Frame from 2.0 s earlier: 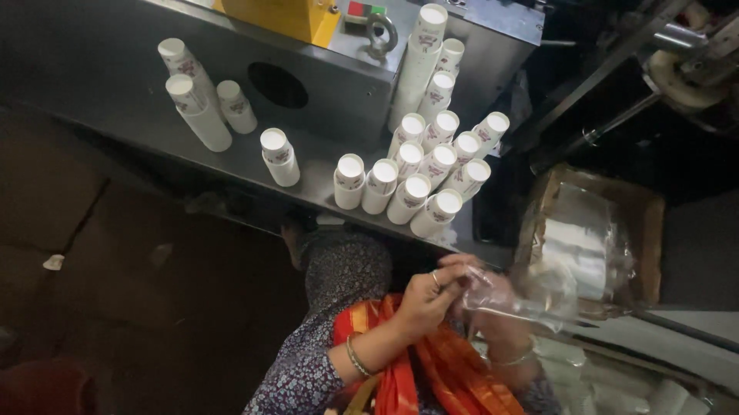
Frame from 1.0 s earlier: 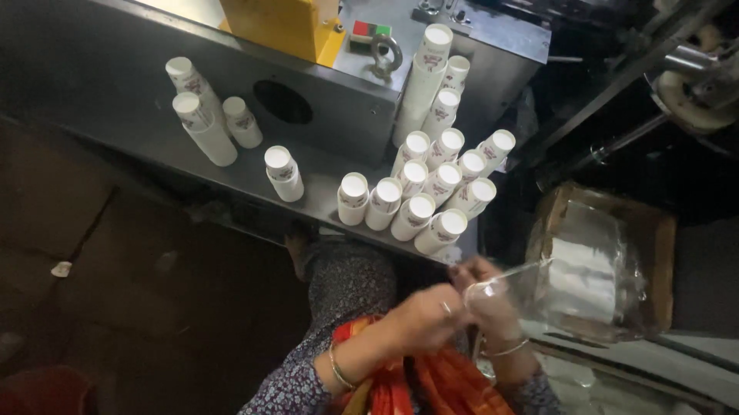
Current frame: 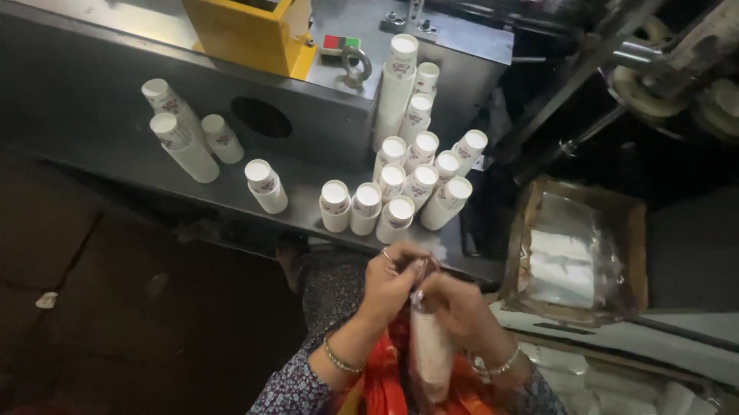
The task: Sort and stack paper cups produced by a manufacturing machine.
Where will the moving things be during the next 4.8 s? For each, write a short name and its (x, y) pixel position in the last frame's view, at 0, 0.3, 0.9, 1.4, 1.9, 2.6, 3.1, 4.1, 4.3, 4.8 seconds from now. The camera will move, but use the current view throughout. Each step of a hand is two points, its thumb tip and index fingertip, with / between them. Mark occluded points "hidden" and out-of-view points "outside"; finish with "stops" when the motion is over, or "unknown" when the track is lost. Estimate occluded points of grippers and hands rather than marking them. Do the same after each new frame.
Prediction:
clear plastic sleeve: (428, 334) (453, 341) hidden hidden hidden hidden hidden hidden hidden hidden
stack of white paper cups: (431, 346) (449, 356) hidden hidden hidden hidden hidden hidden hidden hidden
clear plastic sleeve: hidden hidden hidden (574, 251) (527, 309) (431, 296) (421, 330) (452, 345) (458, 324) (436, 246)
stack of white paper cups: (447, 203) (447, 203) (447, 203) (447, 203) (447, 203) (447, 203) (422, 227) (419, 225) (419, 225) (428, 247)
left hand: (418, 263)/(422, 257) (452, 334)/(458, 307) (441, 289)/(444, 293) (429, 286)/(430, 293) (495, 319)/(501, 313) (406, 261)/(408, 270) (416, 317)/(415, 313) (438, 317)/(431, 315) (433, 307)/(435, 304) (401, 257)/(403, 254)
right hand: (432, 295)/(426, 292) (491, 273)/(496, 270) (579, 338)/(579, 334) (542, 247)/(546, 247) (533, 304)/(534, 296) (514, 314)/(501, 321) (429, 231)/(445, 212) (437, 288)/(439, 294) (434, 268)/(436, 274) (436, 230)/(426, 227)

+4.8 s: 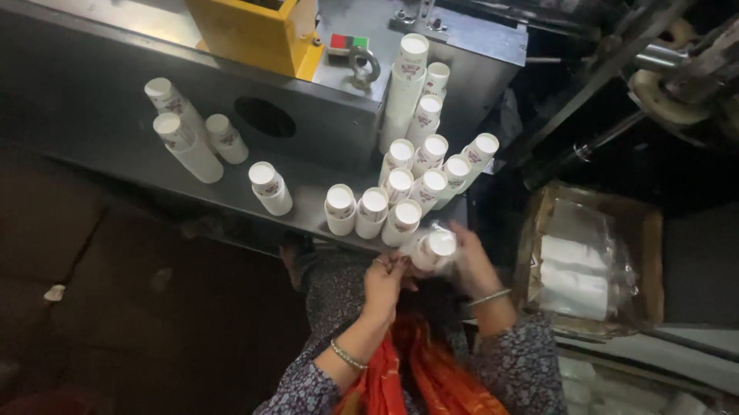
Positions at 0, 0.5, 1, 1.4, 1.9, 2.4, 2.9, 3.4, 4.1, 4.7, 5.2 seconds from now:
clear plastic sleeve: (441, 248) (437, 344) (430, 354) hidden hidden hidden hidden hidden hidden hidden hidden
stack of white paper cups: (433, 249) (439, 357) (427, 357) hidden hidden hidden hidden hidden hidden hidden hidden
clear plastic sleeve: hidden hidden hidden hidden (575, 240) (544, 296) (443, 306) (443, 340) (433, 330) (456, 345) (468, 321)
stack of white paper cups: (453, 178) (453, 178) (453, 178) (453, 178) (453, 178) (453, 178) (453, 178) (447, 191) (422, 235) stops
left hand: (405, 258)/(408, 256) (428, 268)/(434, 267) (466, 338)/(466, 318) (442, 284)/(443, 289) (424, 273)/(426, 280) (509, 317)/(514, 310) (421, 261)/(419, 273) (421, 296)/(410, 297) (418, 309)/(436, 303) (424, 303)/(427, 311) (437, 299)/(439, 297)
right hand: (441, 231)/(432, 228) (431, 296)/(429, 292) (461, 362)/(466, 341) (596, 320)/(594, 325) (562, 237)/(565, 237) (566, 290)/(565, 284) (501, 330)/(496, 319) (456, 189)/(465, 173) (465, 280)/(465, 269) (454, 308)/(453, 314) (447, 267)/(448, 269)

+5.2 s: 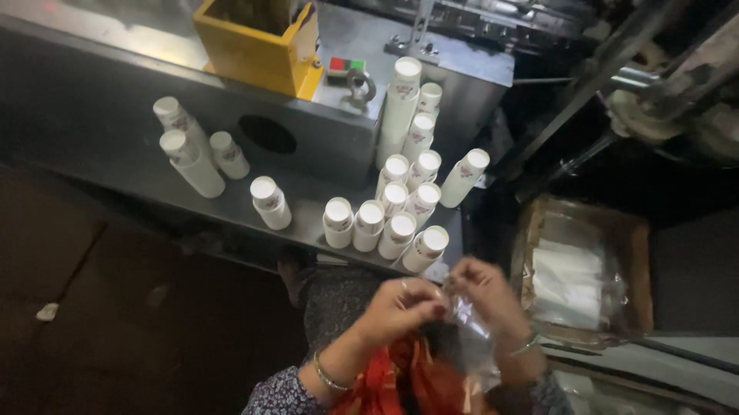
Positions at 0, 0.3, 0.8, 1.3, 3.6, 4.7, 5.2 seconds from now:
clear plastic sleeve: (471, 334) (459, 235) (427, 293) (474, 392) hidden hidden hidden
stack of white paper cups: (425, 249) (431, 249) (425, 298) (468, 403) hidden hidden hidden
tall stack of white paper cups: hidden hidden hidden hidden (619, 89) (466, 122) (466, 122)
left hand: (439, 311)/(442, 309) (415, 258)/(417, 250) (410, 267)/(412, 263) (464, 365)/(476, 353) (459, 267)/(455, 264) stops
right hand: (449, 279)/(451, 281) (444, 231)/(442, 223) (442, 254)/(442, 249) (540, 330)/(546, 326) (709, 160)/(734, 136) outside unknown

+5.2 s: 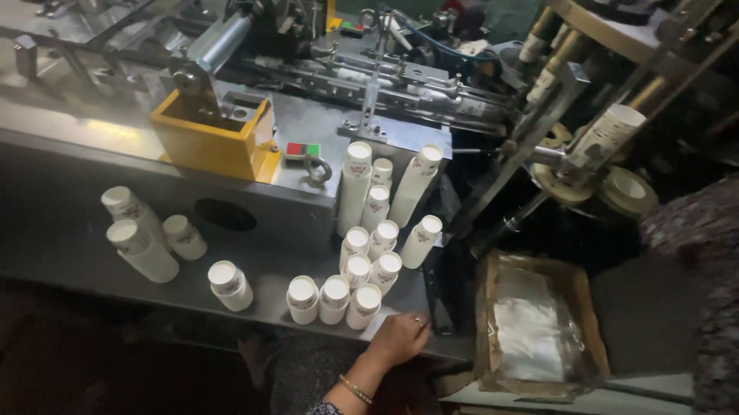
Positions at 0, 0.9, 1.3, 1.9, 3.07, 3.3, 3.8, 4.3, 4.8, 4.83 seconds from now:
stack of white paper cups: hidden (449, 297) (436, 304) (401, 325) (405, 297) stops
stack of white paper cups: (230, 286) (230, 286) (230, 286) (230, 286) (230, 286) (234, 294) (344, 369) (405, 338) (403, 327) (403, 327)
left hand: (428, 329)/(423, 328) (400, 385)/(396, 385) (377, 384)/(375, 383) (384, 355)/(384, 357) (261, 336)/(257, 336) (247, 314)/(217, 301) (345, 403)/(334, 363) (389, 361)/(383, 349) (390, 347)/(390, 357) (391, 347)/(391, 357)

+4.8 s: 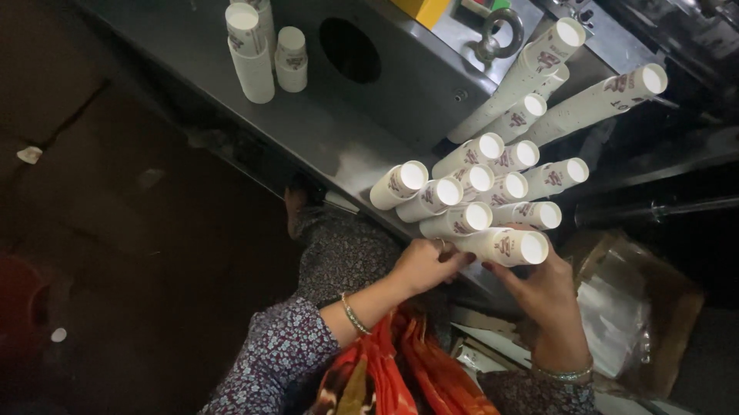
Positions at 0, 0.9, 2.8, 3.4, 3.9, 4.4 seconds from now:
stack of white paper cups: (499, 246) (499, 248) (536, 216) stops
stack of white paper cups: (251, 54) (251, 54) (277, 30) (415, 228) (513, 282) (510, 259)
left hand: (469, 257)/(460, 265) (472, 263)/(462, 272) (297, 68)/(277, 63) (396, 257)/(395, 222) (480, 290)/(488, 260) (459, 272)/(453, 260)
right hand: (487, 264)/(510, 230) (488, 269)/(503, 232) (550, 313)/(555, 288) (533, 346)/(541, 304) (494, 290)/(532, 269) (505, 277)/(529, 248)

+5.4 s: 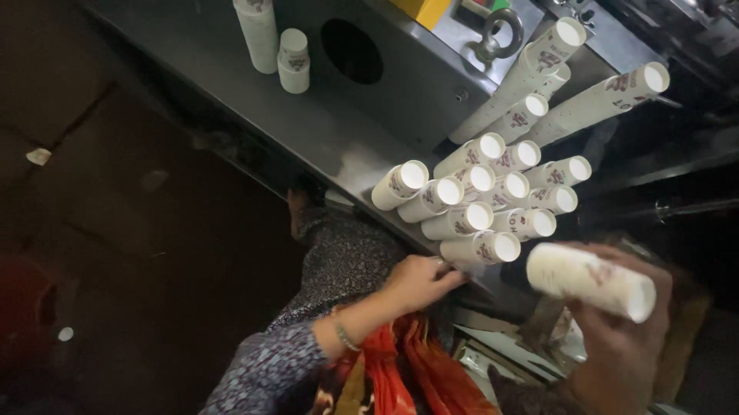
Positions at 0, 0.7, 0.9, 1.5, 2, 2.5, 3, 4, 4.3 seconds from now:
short stack of white paper cups: (293, 61) (312, 58) (322, 85) (428, 269) (490, 262) (486, 257) (479, 253) (474, 248) (474, 248)
stack of white paper cups: (257, 30) (257, 30) (257, 30) (257, 30) (257, 30) (257, 30) (257, 30) (340, 120) (361, 122)
left hand: (461, 270)/(442, 277) (323, 76)/(307, 66) (330, 113)/(313, 100) (417, 287)/(422, 263) (462, 276)/(461, 251) (346, 189)/(346, 184) (300, 144)/(302, 141) (337, 158)/(327, 139) (352, 187)/(347, 178)
right hand: (553, 286)/(581, 254) (475, 285)/(489, 263) (488, 279)/(502, 263) (499, 262)/(521, 249) (474, 275)/(494, 251) (474, 277)/(487, 262) (496, 265)/(508, 260) (602, 333)/(604, 321) (612, 307)/(617, 301)

